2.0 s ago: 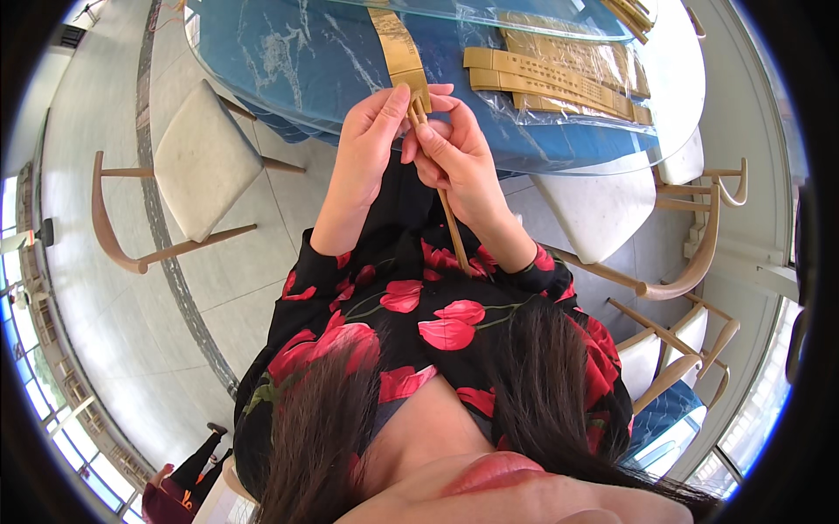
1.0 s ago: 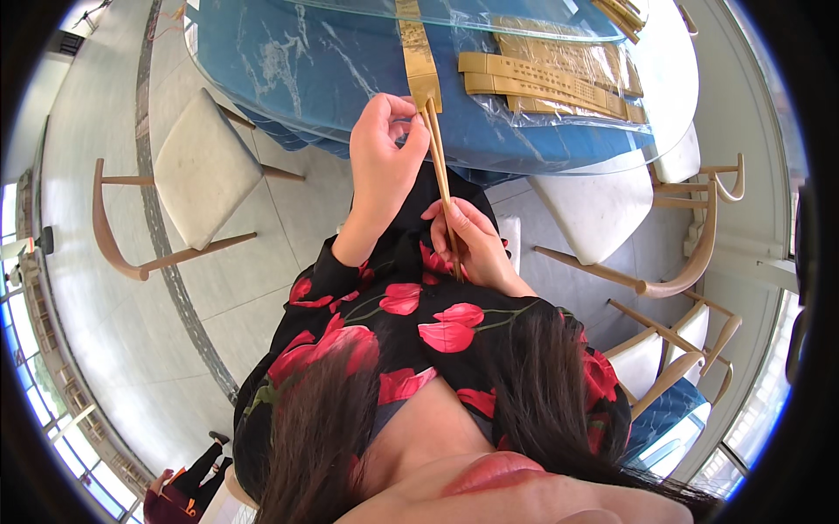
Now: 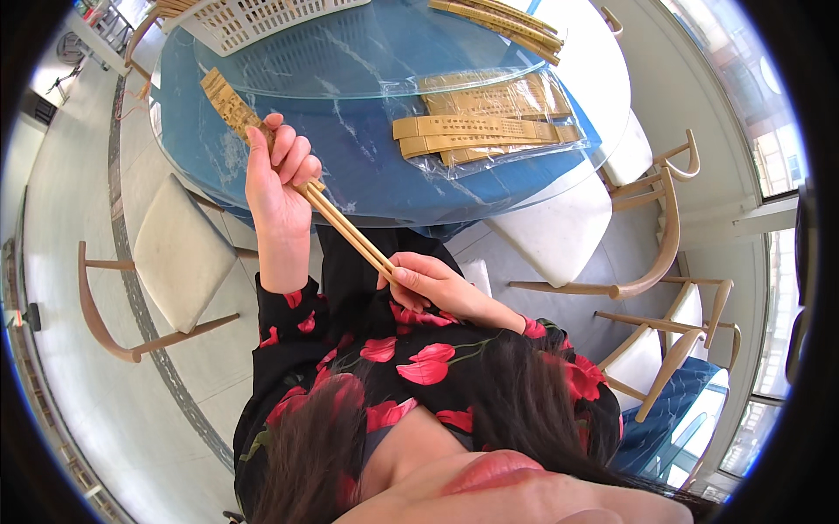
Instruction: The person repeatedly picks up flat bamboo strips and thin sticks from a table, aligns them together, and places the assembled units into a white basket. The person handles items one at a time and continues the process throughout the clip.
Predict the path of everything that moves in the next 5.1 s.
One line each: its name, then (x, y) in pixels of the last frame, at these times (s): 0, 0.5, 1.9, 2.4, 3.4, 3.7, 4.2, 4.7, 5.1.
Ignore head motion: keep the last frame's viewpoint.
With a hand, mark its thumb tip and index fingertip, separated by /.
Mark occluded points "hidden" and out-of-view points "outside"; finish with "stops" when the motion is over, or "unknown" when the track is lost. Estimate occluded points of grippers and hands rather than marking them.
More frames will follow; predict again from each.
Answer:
gold paper chopstick sleeve: (249, 127) (292, 109) (429, 77) hidden hidden hidden hidden hidden hidden
pair of bamboo chopsticks: (346, 229) (363, 233) hidden hidden hidden hidden hidden hidden hidden
gold paper chopstick sleeve: hidden hidden hidden hidden (397, 126) (362, 122) (363, 127) stops
left hand: (246, 126)/(278, 118) (293, 137)/(339, 135) (428, 194)/(438, 211) (409, 158)/(407, 153) (348, 137)/(352, 129) (338, 129)/(341, 125) (333, 137)/(337, 122) stops
right hand: (391, 268)/(382, 287) (370, 252)/(369, 263) (429, 86)/(416, 102) (509, 25)/(509, 8) (410, 131)/(413, 118) (380, 115)/(379, 102) (366, 146)/(351, 112) (368, 147)/(358, 116) (366, 152)/(356, 118)

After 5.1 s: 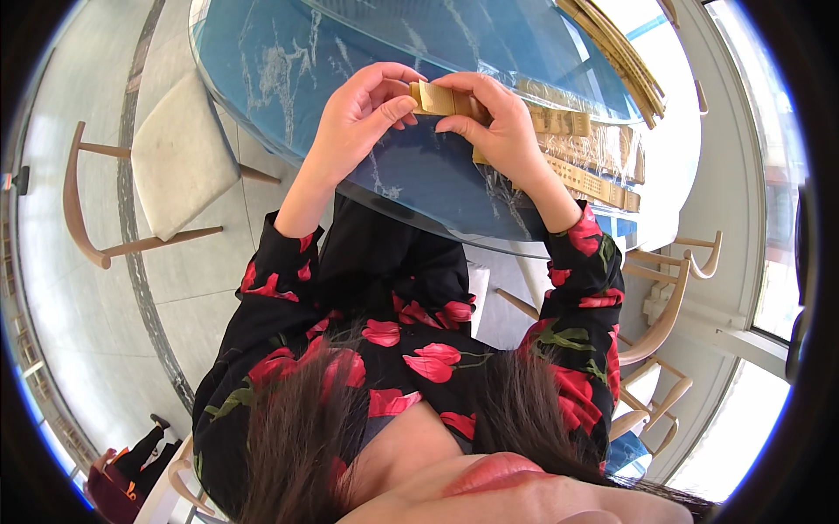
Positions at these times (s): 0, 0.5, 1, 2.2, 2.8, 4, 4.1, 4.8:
gold paper chopstick sleeve: (448, 101) (446, 100) (432, 82) (413, 64) (343, 64) (349, 75) (346, 74) (335, 94)
left hand: (412, 97)/(419, 76) (405, 97)/(413, 93) (374, 50)/(382, 32) (403, 90)/(437, 26) (439, 103)/(455, 75) (441, 107)/(454, 81) (443, 110)/(455, 83) (440, 99)/(444, 72)
right hand: (435, 125)/(439, 85) (434, 122)/(439, 81) (448, 112)/(455, 81) (473, 72)/(467, 75) (459, 92)/(456, 100) (456, 99)/(454, 101) (456, 99)/(453, 101) (454, 77)/(452, 82)

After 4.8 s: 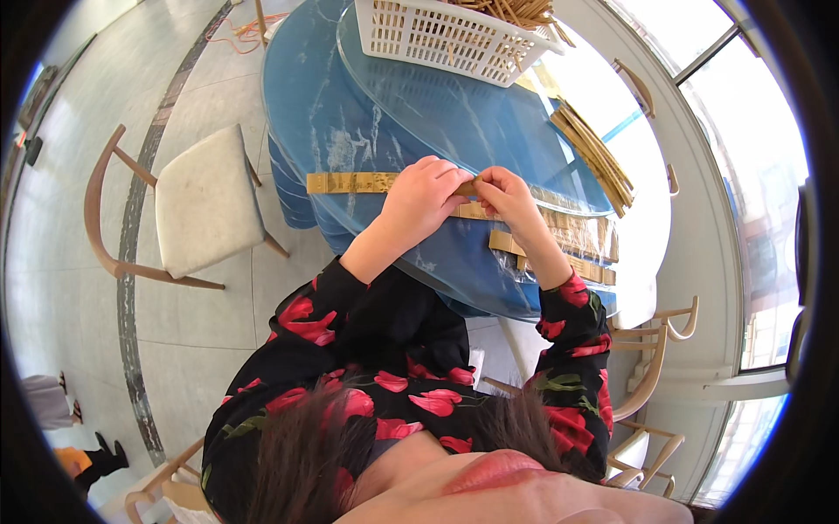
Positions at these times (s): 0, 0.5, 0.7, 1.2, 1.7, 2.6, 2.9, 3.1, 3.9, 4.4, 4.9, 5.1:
gold paper chopstick sleeve: (380, 183) (375, 188) (372, 187) (382, 188) (377, 187) (372, 186) (385, 180) (388, 178) (370, 175) (390, 161) (366, 151) (369, 140)
pair of bamboo chopsticks: hidden hidden hidden hidden (499, 64) (494, 179) (490, 197) (531, 221) (509, 221) (491, 244) (417, 251) (404, 253)
left hand: (464, 199)/(470, 177) (457, 196)/(460, 177) (458, 197)/(462, 178) (461, 199)/(464, 179) (462, 199)/(466, 177) (460, 193)/(465, 169) (465, 202)/(475, 179) (464, 204)/(477, 181) (442, 187)/(452, 177) (455, 218)/(476, 200) (349, 130)/(385, 130) (357, 133)/(395, 127)
right hand: (474, 182)/(471, 186) (482, 136)/(479, 126) (449, 11)/outside outside outside (504, 181)/(503, 199) (493, 197)/(489, 216) (490, 201)/(484, 221) (503, 214)/(491, 217) (501, 248)/(482, 253) (440, 276)/(412, 274) (419, 279)/(397, 285)

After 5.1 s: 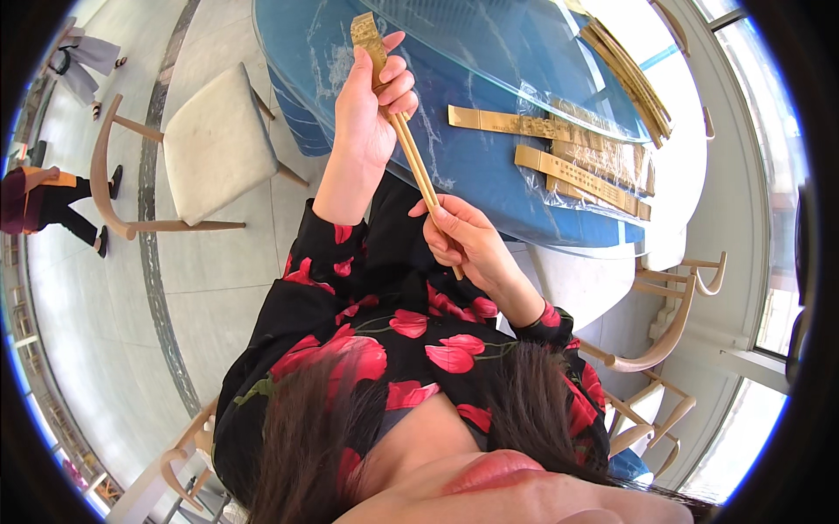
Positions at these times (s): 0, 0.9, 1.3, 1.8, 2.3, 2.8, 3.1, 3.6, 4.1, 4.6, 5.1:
gold paper chopstick sleeve: (372, 52) (423, 72) (409, 58) (619, 69) hidden hidden hidden hidden hidden hidden hidden
gold paper chopstick sleeve: (527, 126) (527, 126) (527, 126) (527, 126) (527, 126) (498, 122) (469, 117) (459, 111) (467, 94) (474, 97) (477, 91)
left hand: (357, 46)/(402, 37) (420, 109)/(462, 125) (441, 132)/(471, 146) (500, 241)/(502, 258) (490, 253)/(493, 258) (478, 198)/(479, 201) (437, 125)/(436, 121) (435, 112)/(440, 99) (470, 105)/(461, 87) (470, 94)/(468, 77) (476, 97)/(468, 68)
right hand: (437, 202)/(413, 208) (423, 203)/(428, 214) (455, 190)/(476, 173) (620, 94)/(611, 76) (648, 85)/(651, 71) (521, 132)/(524, 121) (475, 127)/(477, 109) (468, 123)/(475, 115) (482, 111)/(483, 107) (476, 112)/(486, 99) (482, 107)/(490, 93)

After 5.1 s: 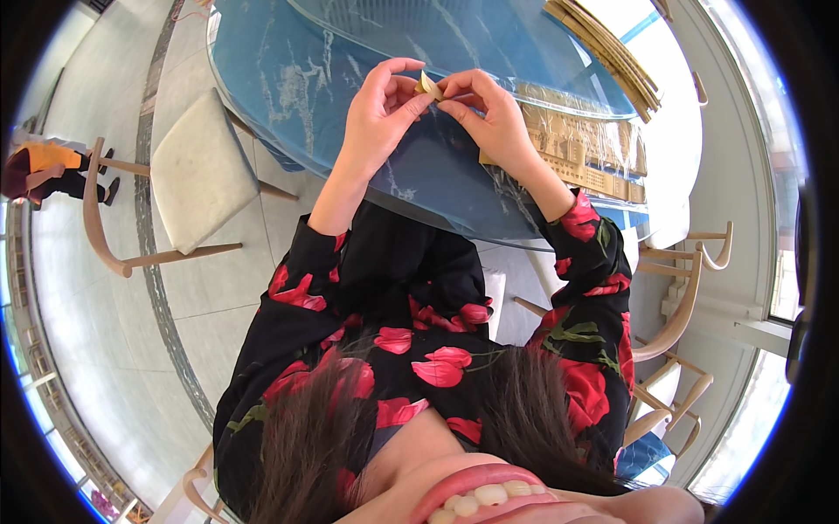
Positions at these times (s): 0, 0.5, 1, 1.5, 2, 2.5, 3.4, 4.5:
gold paper chopstick sleeve: (433, 89) (429, 94) (435, 93) (443, 97) (451, 101) stops
left hand: (431, 95)/(419, 66) (425, 96)/(421, 75) (427, 96)/(422, 88) (417, 86)/(423, 85) (430, 102)/(437, 95) (434, 102)/(437, 99) (430, 97)/(424, 100) (448, 112)/(440, 97)
right hand: (440, 104)/(447, 89) (438, 106)/(438, 83) (441, 108)/(439, 82) (445, 107)/(439, 82) (460, 107)/(444, 84) (458, 109)/(442, 87) (448, 104)/(443, 78) (452, 99)/(454, 91)

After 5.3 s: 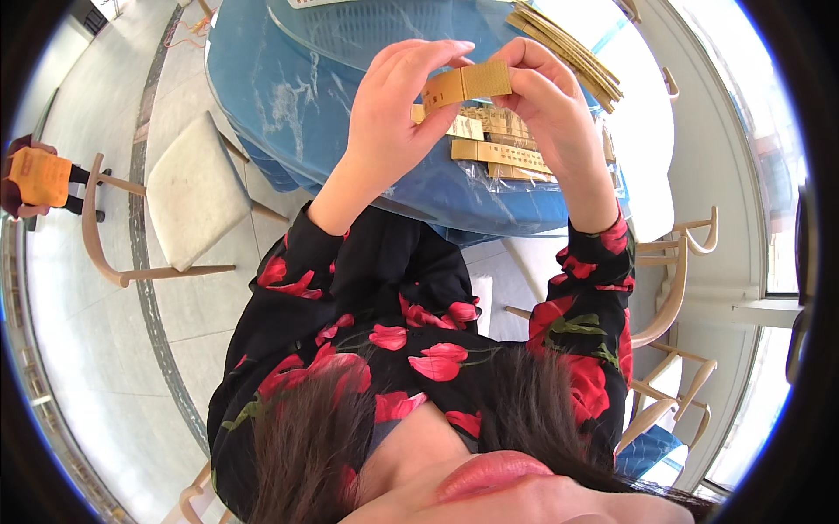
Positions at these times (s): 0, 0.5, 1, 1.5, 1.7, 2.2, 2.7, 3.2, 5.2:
gold paper chopstick sleeve: (448, 88) (392, 94) (371, 119) (384, 106) (355, 110) (350, 120) (339, 135) (332, 144) (326, 146)
left hand: (471, 104)/(471, 55) (412, 93)/(418, 96) (412, 115)/(418, 122) (336, 105)/(337, 76) (410, 145)/(422, 103) (421, 149)/(428, 122) (420, 149)/(424, 123) (417, 146)/(414, 118) (417, 141)/(412, 119)
right hand: (508, 69)/(497, 72) (456, 95)/(447, 91) (440, 121)/(438, 123) (453, 125)/(455, 130) (434, 129)/(436, 133) (437, 133)/(439, 139) (432, 134)/(437, 137) (429, 127)/(427, 129) unknown

